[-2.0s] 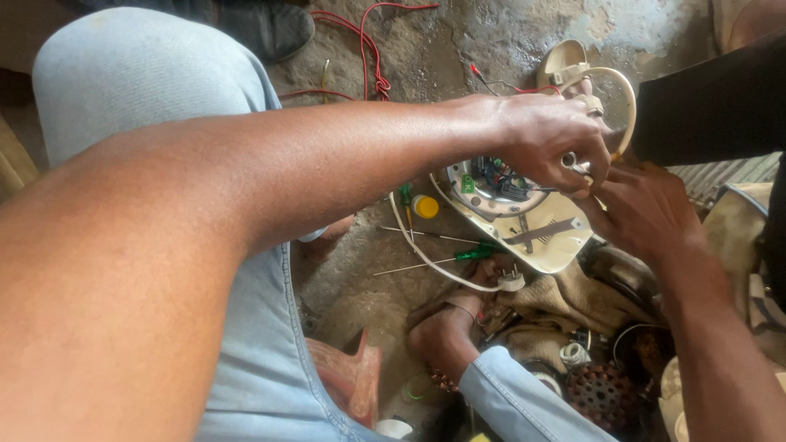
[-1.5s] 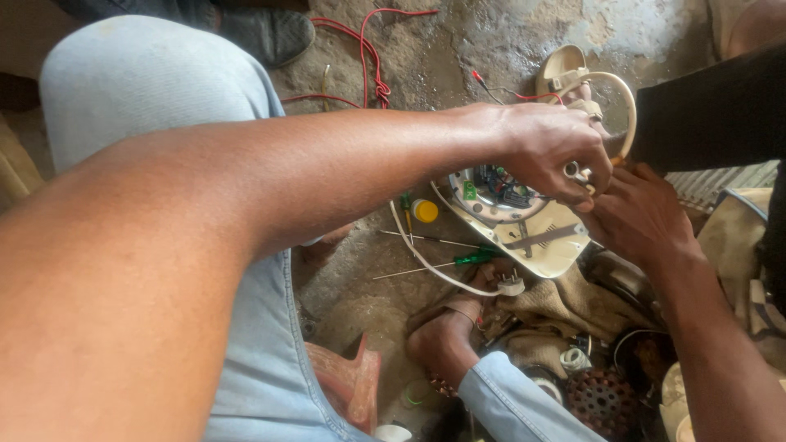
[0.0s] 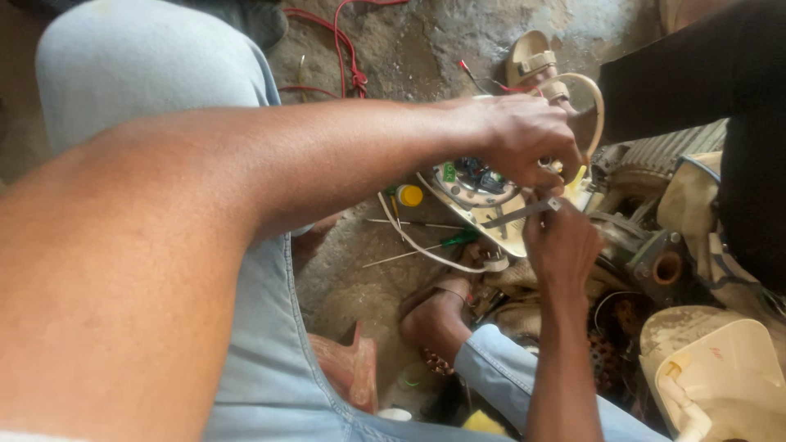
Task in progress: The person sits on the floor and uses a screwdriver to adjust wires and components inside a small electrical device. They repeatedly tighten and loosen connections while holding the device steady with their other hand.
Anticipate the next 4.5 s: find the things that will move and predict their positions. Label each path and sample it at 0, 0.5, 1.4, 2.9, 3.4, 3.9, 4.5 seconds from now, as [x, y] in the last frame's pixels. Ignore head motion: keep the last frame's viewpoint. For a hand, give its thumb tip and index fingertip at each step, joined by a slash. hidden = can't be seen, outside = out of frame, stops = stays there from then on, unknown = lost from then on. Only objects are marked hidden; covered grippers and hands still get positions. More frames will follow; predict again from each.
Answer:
cream appliance base with exposed motor and cord: [506, 190] [502, 185] [498, 190] [486, 176] [502, 181] stops
small metal hand tool: [549, 193] hidden hidden [507, 183] [527, 186] [495, 196] [534, 224]
left hand: [554, 184]/[560, 181] [557, 186]/[559, 182] [562, 181]/[566, 182] [518, 183]/[523, 164] [533, 187]/[537, 163] [526, 195]/[577, 109] [520, 196]/[549, 120]
right hand: [532, 196]/[535, 205] [562, 202]/[561, 190] [545, 202]/[544, 190] [502, 197]/[507, 195] [510, 194]/[518, 196] [495, 203]/[487, 201] [535, 220]/[525, 219]

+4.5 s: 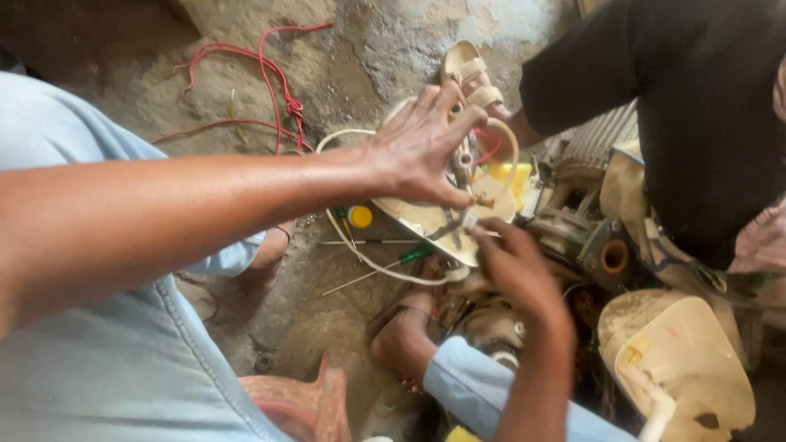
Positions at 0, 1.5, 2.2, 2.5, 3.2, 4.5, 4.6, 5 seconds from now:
small metal hand tool: [483, 231] [498, 166] [493, 162] [496, 160] [491, 153] [492, 160] [496, 162] [494, 150]
left hand: [460, 206]/[478, 126] [463, 226]/[485, 143] [464, 219]/[479, 137] [465, 212]/[476, 133] [465, 213]/[473, 134] [465, 212]/[479, 121] [462, 213]/[477, 126] [471, 211]/[478, 123]
right hand: [481, 228]/[475, 226] [500, 165]/[522, 158] [498, 167]/[510, 171] [497, 165]/[508, 161] [494, 156]/[497, 146] [493, 166]/[504, 167] [494, 160]/[505, 165] [495, 152]/[501, 149]

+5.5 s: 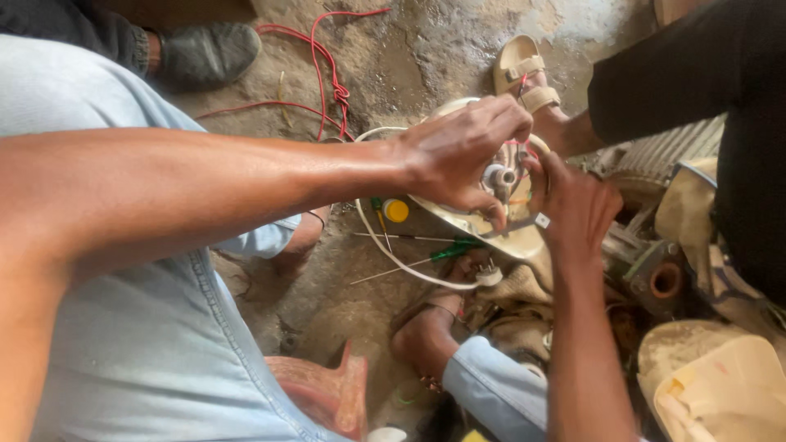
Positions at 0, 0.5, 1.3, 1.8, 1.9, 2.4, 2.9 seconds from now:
cream appliance base with exposed motor and cord: [483, 184] [467, 184] [460, 188] [455, 185] [456, 190] [449, 190] [458, 194]
small metal hand tool: [526, 158] [576, 212] [425, 204] [425, 195] [419, 200] [396, 199] [400, 193]
left hand: [494, 226]/[506, 135] [505, 209]/[480, 145] [498, 184]/[511, 158] [501, 201]/[485, 156] [501, 199]/[487, 155] [508, 210]/[481, 161] [503, 220]/[489, 163]
right hand: [523, 158]/[530, 150] [565, 222]/[544, 230] [419, 208]/[428, 209] [417, 200]/[420, 219] [412, 196]/[410, 215] [406, 185]/[388, 185] [411, 189]/[396, 196]

